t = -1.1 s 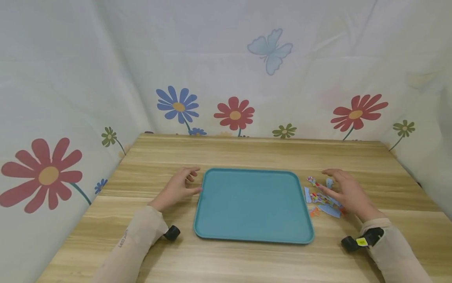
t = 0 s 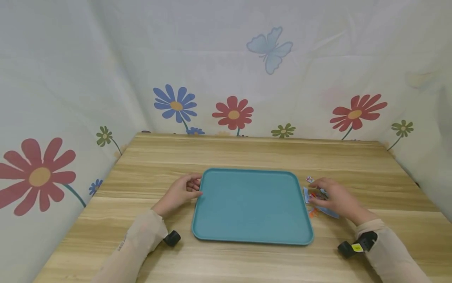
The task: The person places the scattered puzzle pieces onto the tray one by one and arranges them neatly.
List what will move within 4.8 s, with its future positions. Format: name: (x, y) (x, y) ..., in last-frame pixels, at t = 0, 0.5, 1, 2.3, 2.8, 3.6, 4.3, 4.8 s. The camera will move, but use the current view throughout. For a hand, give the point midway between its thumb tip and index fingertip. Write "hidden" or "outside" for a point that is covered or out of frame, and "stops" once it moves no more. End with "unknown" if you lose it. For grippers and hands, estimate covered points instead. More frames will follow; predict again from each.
small light blue rectangular puzzle piece: (307, 196) (306, 195) (307, 195) (307, 183) (295, 177) (262, 173) (239, 184) (232, 190)
right hand: (302, 192) (300, 194) (299, 194) (300, 182) (287, 175) (255, 172) (232, 184) (225, 188)

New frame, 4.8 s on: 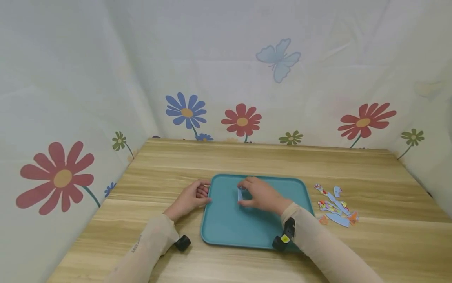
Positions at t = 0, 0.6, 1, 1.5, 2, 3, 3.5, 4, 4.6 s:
right hand: (234, 193) (233, 196) (233, 197) (236, 192) (244, 184) (272, 178) (282, 182) (294, 190) (305, 202)

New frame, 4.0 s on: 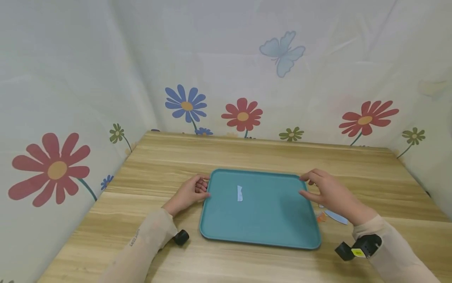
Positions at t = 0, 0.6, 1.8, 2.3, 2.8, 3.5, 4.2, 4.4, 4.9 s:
small orange puzzle piece: (321, 218) (321, 218) (319, 218) (320, 219) (323, 214) (299, 190) (277, 185) (270, 185) (256, 187)
right hand: (294, 187) (304, 199) (313, 216) (316, 217) (320, 215) (294, 191) (273, 185) (266, 185) (252, 188)

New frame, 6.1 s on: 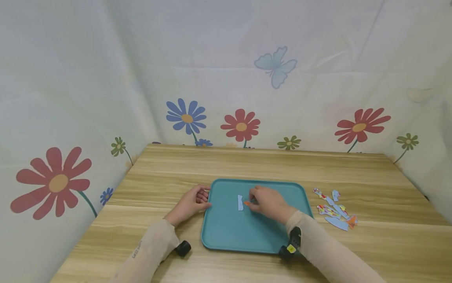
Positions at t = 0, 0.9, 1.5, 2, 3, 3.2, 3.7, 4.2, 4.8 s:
right hand: (246, 202) (263, 192) (276, 189) (287, 190) (308, 203) (312, 206) (316, 208) stops

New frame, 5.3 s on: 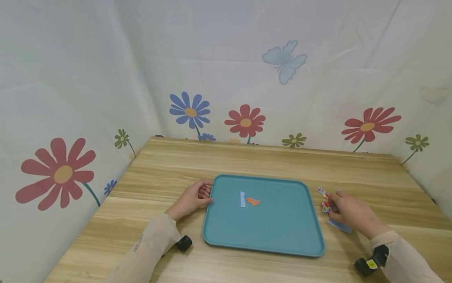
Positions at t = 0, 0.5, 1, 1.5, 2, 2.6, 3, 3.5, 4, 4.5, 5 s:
multicolored patterned puzzle piece: (328, 208) (330, 203) (325, 197) (309, 193) (290, 193) (277, 194) (269, 195) (266, 196) (265, 197) (266, 197) (270, 199)
right hand: (322, 209) (323, 202) (318, 197) (304, 194) (286, 193) (272, 193) (267, 194) (263, 196) (263, 197) (263, 194) (270, 189)

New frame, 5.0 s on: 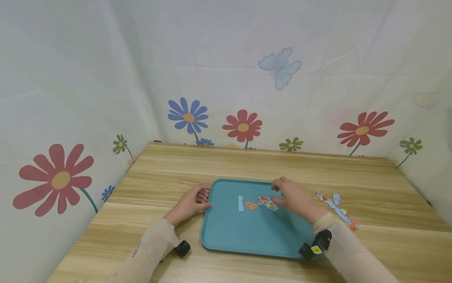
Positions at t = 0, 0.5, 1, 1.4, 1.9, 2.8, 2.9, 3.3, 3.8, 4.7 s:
curved light blue puzzle piece: (339, 229) (339, 229) (339, 229) (339, 229) (339, 229) (336, 227) (337, 227) (338, 228) (337, 228) (338, 220)
right hand: (267, 193) (282, 191) (299, 194) (308, 198) (318, 204) (325, 223) (326, 225) (328, 227) (328, 227) (328, 219)

